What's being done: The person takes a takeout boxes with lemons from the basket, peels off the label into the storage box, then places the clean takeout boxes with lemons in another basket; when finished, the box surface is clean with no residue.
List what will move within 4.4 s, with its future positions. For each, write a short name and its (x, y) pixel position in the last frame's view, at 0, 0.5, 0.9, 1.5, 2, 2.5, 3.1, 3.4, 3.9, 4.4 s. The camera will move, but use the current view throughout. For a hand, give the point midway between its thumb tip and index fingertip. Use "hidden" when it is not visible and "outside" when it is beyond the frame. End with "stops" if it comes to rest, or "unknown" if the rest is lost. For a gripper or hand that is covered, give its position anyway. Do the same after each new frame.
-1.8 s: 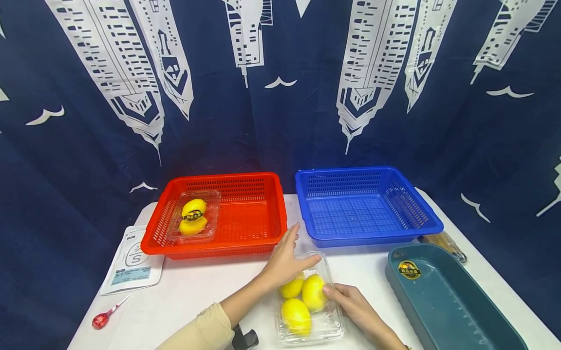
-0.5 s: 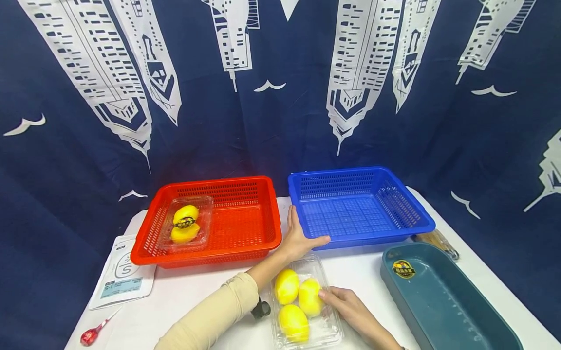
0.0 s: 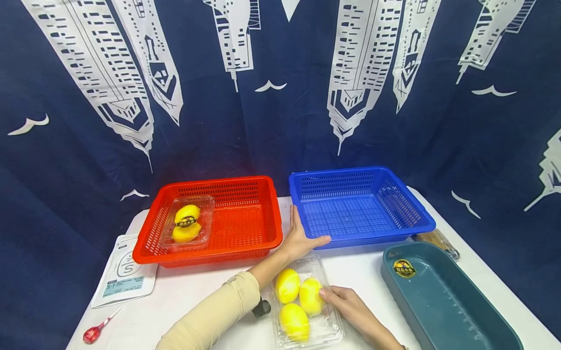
clear plastic box with three lemons: (304, 301) (306, 303) (310, 306) (327, 312) (345, 305) (363, 280) (382, 219) (383, 202) (380, 192) (380, 195)
right hand: (325, 291) (327, 294) (332, 296) (350, 306) (370, 294) (385, 267) (405, 210) (406, 191) (400, 184) (401, 187)

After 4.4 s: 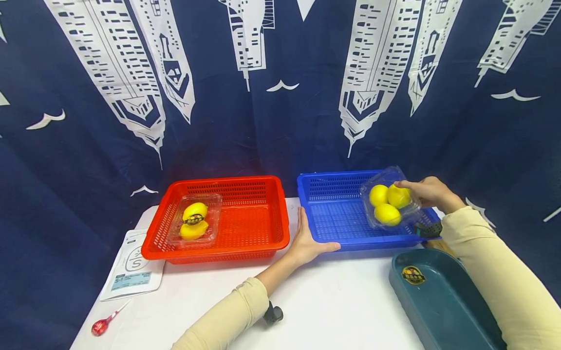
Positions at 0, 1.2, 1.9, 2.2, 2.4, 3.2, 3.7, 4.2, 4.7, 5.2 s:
clear plastic box with three lemons: (391, 199) (392, 207) (388, 207) (387, 210) (384, 212) stops
right hand: (414, 192) (409, 202) (412, 204) (414, 205) (414, 204) (410, 209) (412, 207) (396, 210) (370, 215) (350, 222)

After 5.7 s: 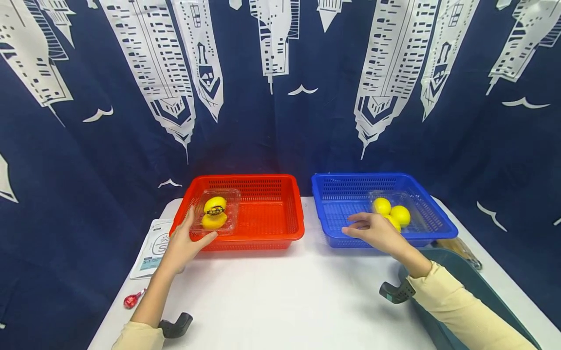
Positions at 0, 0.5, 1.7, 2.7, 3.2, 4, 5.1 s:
left hand: (210, 218) (188, 220) (193, 222) stops
right hand: (351, 225) (344, 233) (325, 232) (270, 207) (256, 196) (238, 202) (240, 214)

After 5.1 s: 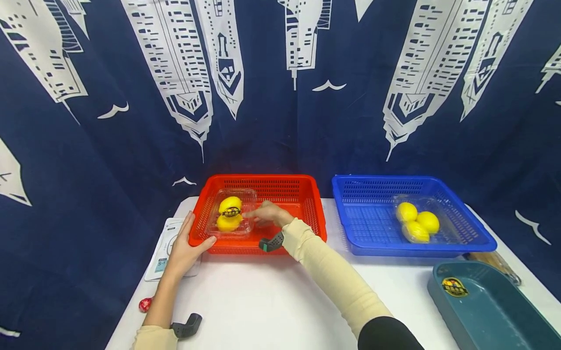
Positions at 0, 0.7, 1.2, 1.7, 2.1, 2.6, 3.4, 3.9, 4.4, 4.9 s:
labeled clear plastic box with two lemons: (231, 212) (233, 211) (232, 213) (231, 213) (231, 213) (231, 213) (239, 209) (253, 205) (275, 209) (301, 223)
right hand: (258, 217) (247, 214) (247, 213) (247, 214) (247, 213) (246, 214) (258, 207) (275, 205) (303, 214) (328, 229)

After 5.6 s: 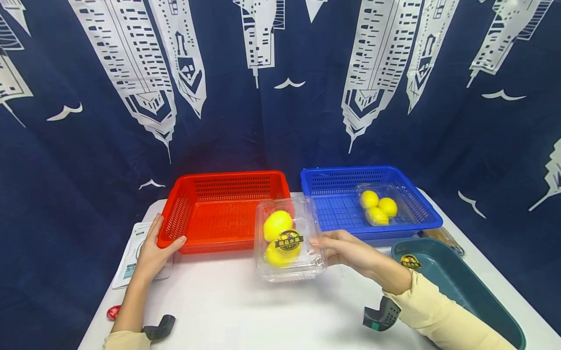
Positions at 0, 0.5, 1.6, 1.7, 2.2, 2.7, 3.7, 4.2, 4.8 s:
labeled clear plastic box with two lemons: (288, 238) (303, 257) (314, 286) stops
right hand: (315, 244) (329, 262) (340, 289) stops

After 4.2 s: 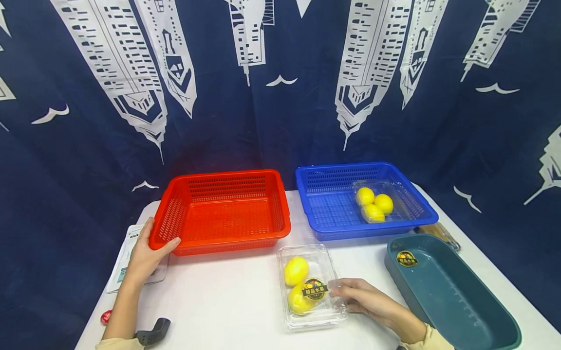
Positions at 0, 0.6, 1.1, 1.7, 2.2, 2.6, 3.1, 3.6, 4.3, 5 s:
left hand: (170, 226) (180, 224) (214, 229) (275, 262) (285, 266) (289, 270) (291, 273) stops
right hand: (337, 288) (336, 288) (337, 288) (336, 287) (335, 287) (336, 287) (336, 286) (337, 286) (337, 278) (337, 271)

